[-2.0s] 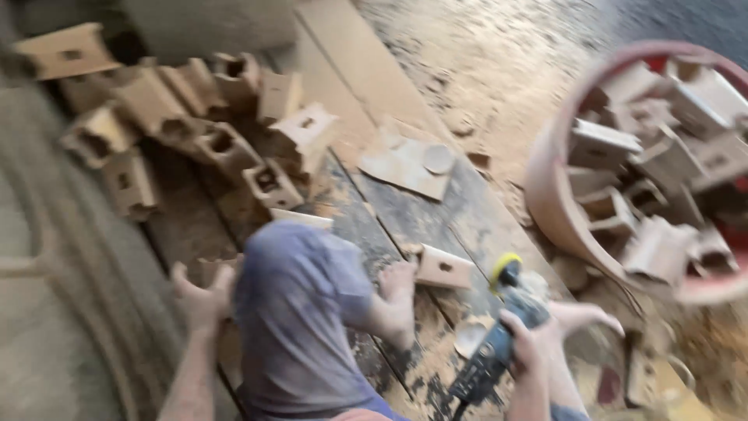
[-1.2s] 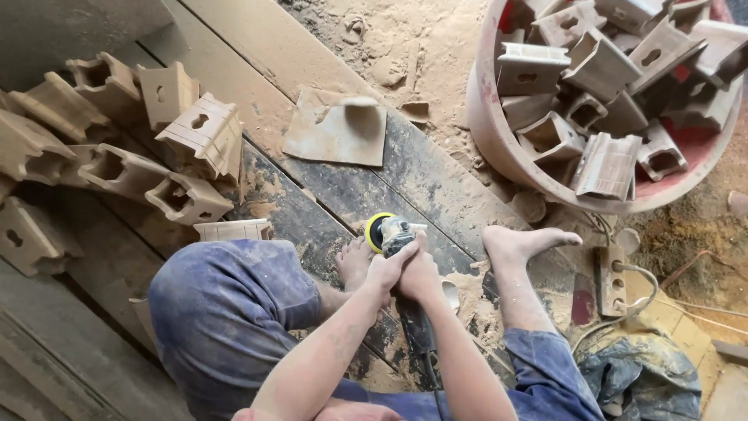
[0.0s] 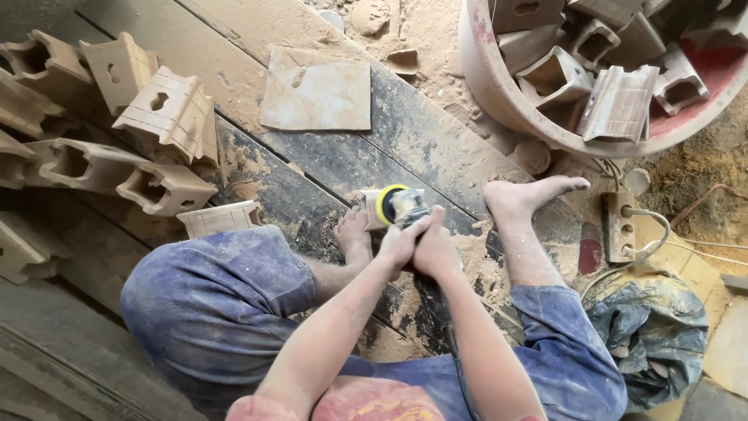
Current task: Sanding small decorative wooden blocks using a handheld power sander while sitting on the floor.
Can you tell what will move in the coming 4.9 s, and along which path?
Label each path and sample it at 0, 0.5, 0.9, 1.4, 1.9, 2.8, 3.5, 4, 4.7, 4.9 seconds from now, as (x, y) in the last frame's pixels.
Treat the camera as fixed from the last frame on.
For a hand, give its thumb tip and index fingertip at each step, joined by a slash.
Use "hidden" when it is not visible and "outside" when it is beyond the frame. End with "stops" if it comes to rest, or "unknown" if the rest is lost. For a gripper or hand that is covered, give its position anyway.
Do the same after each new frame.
handheld power sander with yellow pad: (414, 232) (424, 234) (424, 234) (435, 232) (431, 223) (428, 229) (470, 259) (451, 246) (418, 207) (393, 206)
carved wooden block with keyhole: (372, 208) (372, 208) (372, 208) (372, 208) (372, 208) (372, 208) (410, 207) (403, 207) (451, 184) (451, 184)
left hand: (440, 215)/(420, 226) (446, 225)/(429, 233) (448, 225)/(429, 233) (460, 226)/(445, 230) (453, 215)/(442, 219) (448, 223)/(439, 224) (390, 233)/(393, 198) (380, 200)/(374, 188) (445, 194)/(424, 206) (421, 202)/(400, 214)
right hand: (415, 235)/(430, 215) (423, 243)/(441, 224) (421, 245)/(443, 224) (435, 241)/(453, 221) (432, 229)/(446, 214) (422, 241)/(445, 221) (454, 253)/(493, 239) (429, 246)/(467, 223) (425, 215)/(435, 200) (411, 220)/(415, 213)

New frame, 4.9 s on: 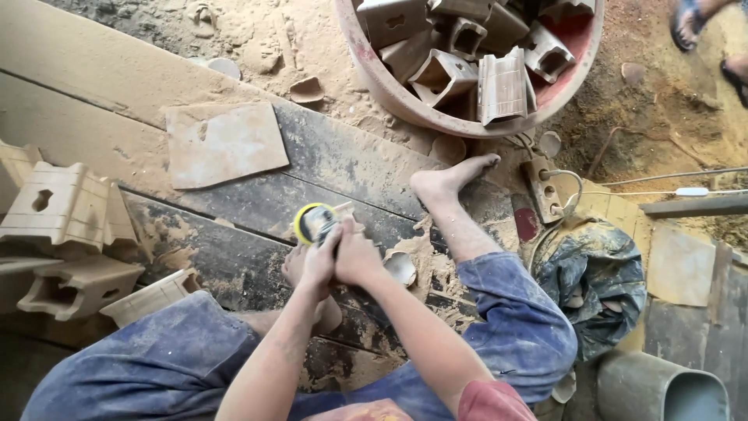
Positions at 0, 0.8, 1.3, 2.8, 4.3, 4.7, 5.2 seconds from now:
handheld power sander with yellow pad: (326, 236) (333, 247) (348, 252) (366, 236) (378, 249) (335, 239) (350, 233)
carved wooden block with keyhole: (337, 214) (337, 214) (337, 214) (337, 214) (325, 235) (307, 237) (307, 237)
left hand: (351, 225)/(339, 241) (360, 235)/(359, 240) (373, 242)/(370, 247) (386, 226)/(377, 235) (309, 240)/(293, 227) (357, 224)/(348, 243) (371, 221)/(364, 231)
right hand: (345, 246)/(349, 237) (349, 256)/(356, 237) (361, 263)/(370, 238) (373, 248)/(380, 224) (362, 261)/(388, 230) (345, 249)/(354, 224) (358, 240)/(368, 223)

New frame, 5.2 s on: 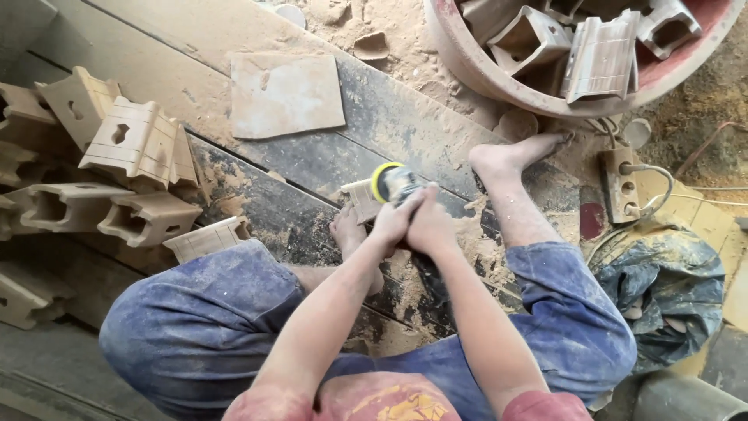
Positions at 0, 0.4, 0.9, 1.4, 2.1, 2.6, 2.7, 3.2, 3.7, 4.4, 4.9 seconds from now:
handheld power sander with yellow pad: (406, 201) (409, 208) (415, 213) (404, 215) (427, 202) (416, 193) (389, 198) (390, 219) (461, 236) (377, 193) (381, 184)
carved wooden block with keyhole: (363, 199) (363, 199) (363, 199) (363, 199) (363, 199) (363, 199) (363, 199) (363, 199) (399, 186) (400, 178) (400, 178)
left hand: (431, 192)/(420, 201) (432, 201)/(426, 209) (437, 205)/(429, 210) (430, 210)/(423, 215) (450, 199)/(438, 206) (445, 188)/(432, 195) (420, 192)/(411, 199) (415, 215)/(412, 219) (380, 213)/(379, 177) (382, 184)/(364, 202) (408, 179)/(395, 191)
right hand: (414, 209)/(426, 194) (414, 220)/(426, 204) (422, 220)/(434, 204) (413, 232)/(425, 209) (428, 218)/(444, 198) (423, 205)/(435, 186) (419, 208)/(430, 188) (405, 236)/(416, 212) (445, 234)/(484, 214) (380, 210)/(396, 186) (392, 198)/(402, 182)

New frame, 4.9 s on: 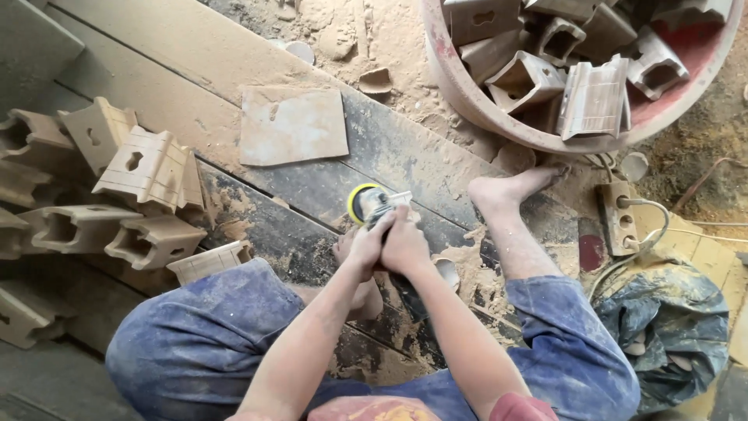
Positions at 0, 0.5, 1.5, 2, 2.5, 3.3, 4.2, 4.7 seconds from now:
handheld power sander with yellow pad: (380, 216) (377, 223) (383, 242) (388, 248) (389, 246) (430, 209) (409, 235) (423, 223)
carved wooden block with keyhole: (399, 206) (399, 206) (399, 206) (399, 206) (399, 206) (399, 206) (365, 225) (375, 224)
left hand: (407, 213)/(394, 224) (433, 216)/(425, 223) (410, 237)/(407, 237) (418, 245)/(415, 244) (415, 243)/(411, 247) (450, 212)/(435, 224) (372, 238)/(358, 235) (454, 214)/(430, 227)
right hand: (391, 231)/(401, 215) (392, 234)/(402, 219) (401, 257)/(410, 242) (402, 266)/(411, 249) (407, 261)/(416, 244) (430, 224)/(451, 205) (393, 258)/(422, 227) (422, 231)/(438, 217)

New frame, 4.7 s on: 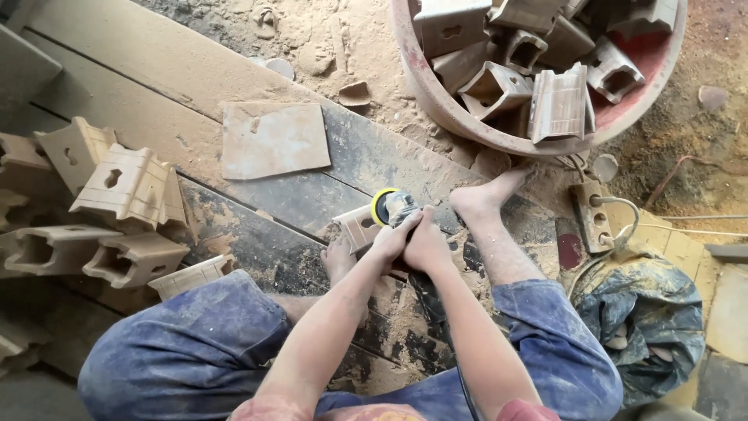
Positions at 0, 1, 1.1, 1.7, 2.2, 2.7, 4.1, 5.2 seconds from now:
handheld power sander with yellow pad: (404, 225) (442, 258) (451, 262) (441, 255) (445, 262) (460, 271) (380, 229) (408, 241)
carved wooden block with keyhole: (358, 228) (367, 215) (375, 215) (264, 133) (256, 137) stops
carved wooden block with keyhole: (123, 185) (123, 185) (123, 185) (123, 185) (148, 191) (366, 228) (358, 227) (358, 227)
left hand: (432, 213)/(411, 229) (390, 249)/(378, 221) (369, 244)/(371, 204) (269, 148)/(249, 115) (181, 205)/(153, 158) (374, 252)/(382, 204) (406, 224)/(400, 235) (427, 236)/(421, 239)
right hand: (404, 233)/(419, 219) (428, 258)/(462, 240) (432, 261)/(472, 246) (423, 260)/(465, 241) (427, 268)/(468, 252) (439, 273)/(480, 257) (389, 239)/(400, 229) (408, 256)/(424, 242)

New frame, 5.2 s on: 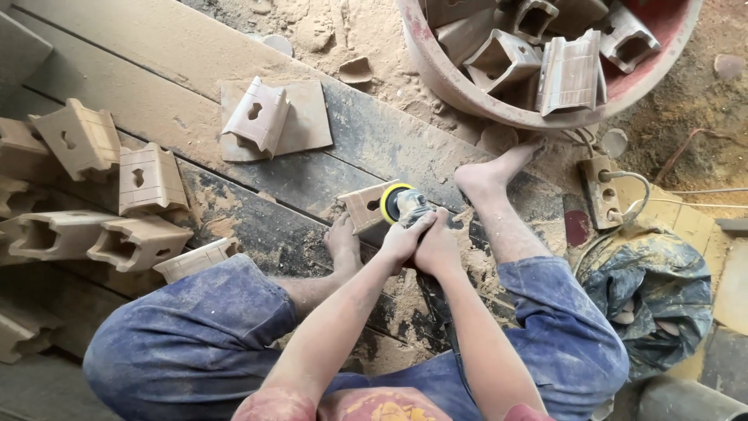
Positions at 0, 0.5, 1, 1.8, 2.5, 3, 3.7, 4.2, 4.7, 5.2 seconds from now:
handheld power sander with yellow pad: (415, 220) (417, 213) (411, 201) (463, 253) (377, 213) (383, 201) (409, 211) (421, 214) (425, 213) (423, 200)
carved wooden block with keyhole: (366, 208) (366, 208) (366, 208) (383, 205) (384, 193) stops
left hand: (435, 214)/(428, 218) (441, 205)/(431, 211) (433, 188)/(420, 199) (379, 227)/(380, 189) (385, 200)/(369, 212) (402, 190)/(393, 196) (432, 200)/(421, 206) (441, 205)/(434, 206) (441, 212)/(437, 210) (442, 196)/(436, 196)
right hand: (416, 235)/(431, 221) (424, 220)/(437, 211) (420, 198)/(428, 194) (444, 251)/(483, 235) (379, 234)/(395, 209) (396, 208)/(403, 197) (408, 223)/(427, 212) (423, 223)/(436, 213) (428, 228)/(440, 211) (430, 216)/(445, 195)

